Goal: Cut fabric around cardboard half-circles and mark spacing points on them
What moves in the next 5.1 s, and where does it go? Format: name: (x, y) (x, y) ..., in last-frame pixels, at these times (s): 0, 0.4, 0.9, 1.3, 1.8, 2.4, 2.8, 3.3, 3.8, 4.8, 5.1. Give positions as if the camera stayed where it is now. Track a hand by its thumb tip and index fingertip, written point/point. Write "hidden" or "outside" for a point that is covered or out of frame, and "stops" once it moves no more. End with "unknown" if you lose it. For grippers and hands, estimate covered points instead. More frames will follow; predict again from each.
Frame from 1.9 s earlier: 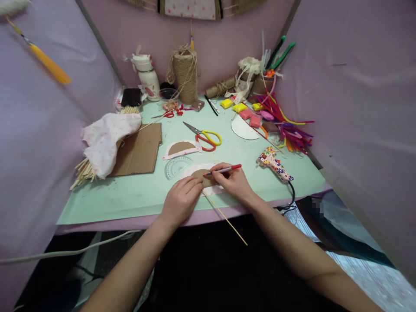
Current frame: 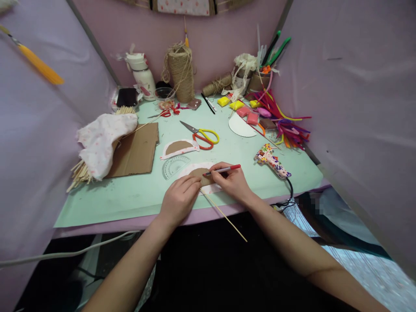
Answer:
red pen: (222, 170) (223, 171) (225, 170) (225, 170) (226, 170) (228, 172) (229, 173) (230, 173) (231, 172) (220, 180) (220, 180)
wooden skewer: (225, 217) (225, 216) (225, 216) (225, 216) (224, 216) (224, 216) (224, 215) (224, 216) (224, 216) (217, 220) (217, 220)
left hand: (199, 188)/(203, 185) (199, 188)/(203, 185) (199, 188)/(203, 185) (199, 188)/(203, 185) (199, 188)/(203, 185) (199, 187)/(204, 185) (200, 187)/(203, 184) (199, 188)/(203, 185) (199, 187)/(204, 184) (181, 202)/(190, 197) (181, 202)/(190, 197)
right hand: (212, 172)/(209, 173) (213, 172)/(210, 173) (215, 172)/(212, 173) (215, 172)/(213, 174) (216, 173)/(215, 175) (218, 174)/(216, 177) (219, 175)/(217, 178) (219, 176)/(218, 179) (221, 177)/(220, 180) (210, 177)/(207, 178) (210, 177)/(207, 178)

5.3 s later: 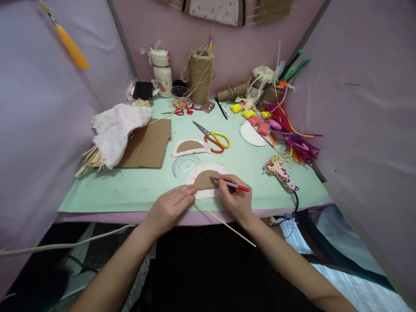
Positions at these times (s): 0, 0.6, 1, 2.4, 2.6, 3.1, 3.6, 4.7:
red pen: (230, 184) (228, 185) (228, 185) (225, 187) stops
right hand: (221, 180)/(218, 181) (219, 181)/(215, 182) (220, 180)/(217, 181) (217, 184)/(212, 184) (215, 186)/(211, 186) (214, 187)/(210, 187) (215, 187)/(210, 189) (215, 188)/(211, 190)

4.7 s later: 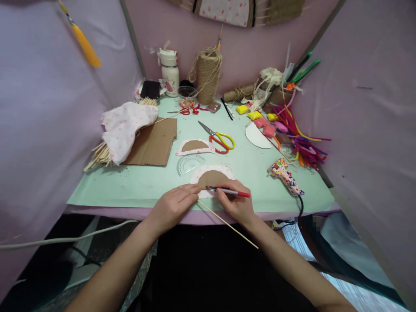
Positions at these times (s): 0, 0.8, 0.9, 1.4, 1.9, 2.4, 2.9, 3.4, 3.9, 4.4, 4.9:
right hand: (219, 188)/(215, 190) (218, 188)/(213, 188) (218, 187)/(213, 187) (220, 184)/(215, 184) (219, 185)/(215, 185) (222, 183)/(218, 182) (225, 181)/(221, 181) (222, 183)/(217, 182) stops

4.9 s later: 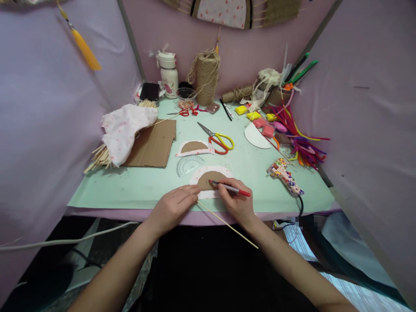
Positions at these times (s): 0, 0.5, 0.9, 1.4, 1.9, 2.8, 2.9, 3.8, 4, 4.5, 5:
red pen: (229, 188) (229, 188) (228, 190) (229, 192) (228, 192) (242, 170) (240, 170) (238, 171) (238, 171) (241, 171) (246, 194)
wooden skewer: (228, 225) (228, 225) (228, 225) (227, 224) (227, 225) (245, 224) (245, 221) (244, 219) (244, 219) (244, 219) (248, 221)
left hand: (194, 201)/(200, 197) (193, 201)/(201, 198) (194, 201)/(202, 198) (194, 201)/(201, 198) (194, 201)/(202, 198) (206, 195)/(208, 197) (208, 195)/(209, 196) (210, 196)/(210, 196) (210, 196)/(210, 197) (209, 196)/(210, 196) (210, 201)/(212, 202)
right hand: (221, 184)/(217, 184) (220, 185)/(215, 185) (218, 187)/(213, 187) (219, 189)/(215, 191) (218, 189)/(214, 191) (233, 169)/(230, 171) (231, 169)/(228, 172) (229, 172)/(226, 175) (229, 172)/(226, 174) (232, 171)/(229, 174) (237, 190)/(231, 189)

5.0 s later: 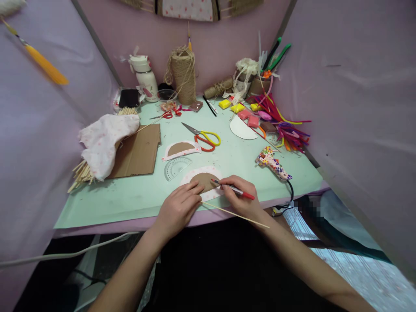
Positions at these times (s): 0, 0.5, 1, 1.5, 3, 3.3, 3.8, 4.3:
red pen: (233, 189) (219, 193) (220, 193) (220, 194) (237, 184) (233, 181) (225, 181) (235, 187)
wooden skewer: (235, 215) (233, 222) (234, 222) (233, 222) hidden (220, 126) stops
larger cardboard half-circle on fabric: (204, 184) (203, 183) (203, 183) (203, 183) (204, 185) (203, 186) (201, 186) (200, 176)
right hand: (224, 186)/(218, 185) (212, 189)/(206, 188) (213, 189)/(206, 188) (214, 190)/(206, 188) (231, 179)/(224, 178) (223, 180)/(219, 172) (211, 187)/(213, 175) (231, 188)/(224, 174)

